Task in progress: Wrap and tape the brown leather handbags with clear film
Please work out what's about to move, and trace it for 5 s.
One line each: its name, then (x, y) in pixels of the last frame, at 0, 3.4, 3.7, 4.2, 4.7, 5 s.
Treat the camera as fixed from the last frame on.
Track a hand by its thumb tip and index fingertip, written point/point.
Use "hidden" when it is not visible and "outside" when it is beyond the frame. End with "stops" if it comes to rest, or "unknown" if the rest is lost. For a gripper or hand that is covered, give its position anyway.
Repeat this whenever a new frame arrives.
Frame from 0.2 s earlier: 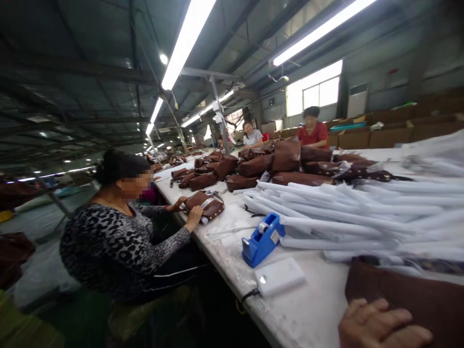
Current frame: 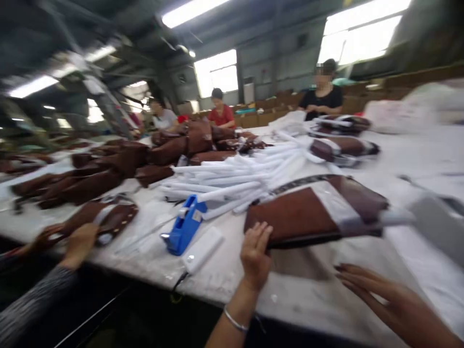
brown leather handbag with studded strap: (315, 213) (350, 262) (353, 265) (350, 265) (359, 267) (364, 267)
translucent film strip: hidden (291, 213) (313, 214) (310, 206) (324, 239) (320, 260)
left hand: (260, 245)/(271, 229) (320, 283)/(334, 276) (319, 285)/(334, 278) (319, 284)/(334, 277) (315, 286)/(328, 276) (304, 282)/(314, 272)

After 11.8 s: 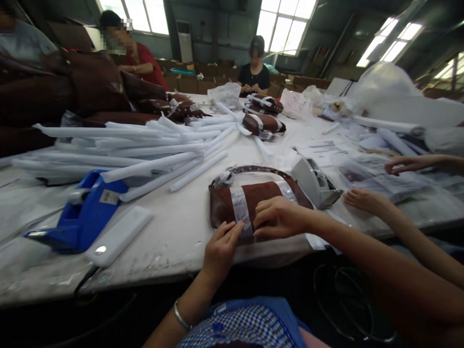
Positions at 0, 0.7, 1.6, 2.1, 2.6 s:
brown leather handbag with studded strap: (257, 205) (259, 208) (262, 207) (254, 202) (312, 80)
translucent film strip: (241, 210) (240, 210) (245, 212) (221, 205) (309, 82)
left hand: (234, 235)/(244, 223) (233, 235)/(244, 223) (243, 206)/(246, 191) (193, 193)/(195, 189) (188, 173)/(192, 170)
right hand: (256, 235)/(257, 233) (240, 187)/(246, 179) (295, 192)/(296, 185) (297, 180)/(286, 186) (289, 122)/(281, 127)

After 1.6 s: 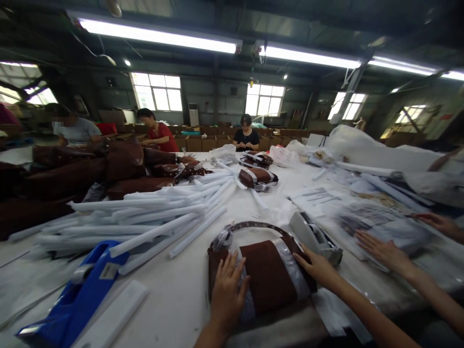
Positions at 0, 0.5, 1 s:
brown leather handbag with studded strap: (262, 276) (252, 272) (282, 161)
translucent film strip: (243, 285) (218, 278) (280, 162)
left hand: (241, 277)/(243, 259) (191, 265)/(193, 257) (187, 248)/(191, 239)
right hand: (293, 254)/(294, 243) (290, 245)/(282, 249) (272, 189)/(267, 193)

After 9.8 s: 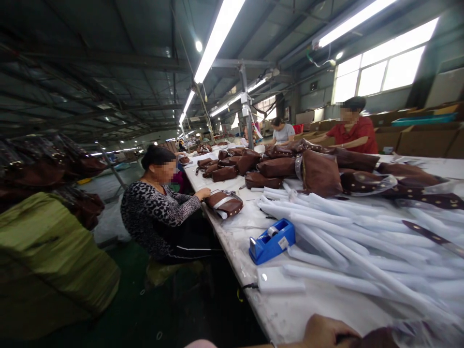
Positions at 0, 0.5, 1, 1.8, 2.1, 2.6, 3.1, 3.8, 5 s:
brown leather handbag with studded strap: (399, 339) outside hidden outside hidden hidden outside hidden outside
left hand: (356, 344)/(363, 338) (358, 333)/(365, 347) (380, 347)/outside outside/(388, 318) outside outside outside outside outside

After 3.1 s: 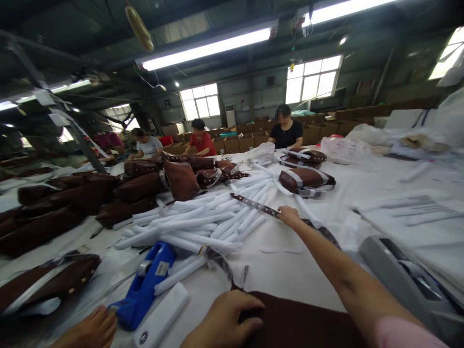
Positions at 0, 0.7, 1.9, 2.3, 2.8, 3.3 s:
brown leather handbag with studded strap: (297, 327) outside outside outside outside outside
left hand: (259, 323)/(266, 305) (258, 260)/(255, 263) (261, 260)/(255, 264) (254, 258)/(250, 251) (258, 268)/(272, 270) (260, 269)/(263, 275)
right hand: (274, 215)/(277, 211) (302, 247)/(294, 246) (272, 255)/(276, 255) (277, 254)/(280, 255) stops

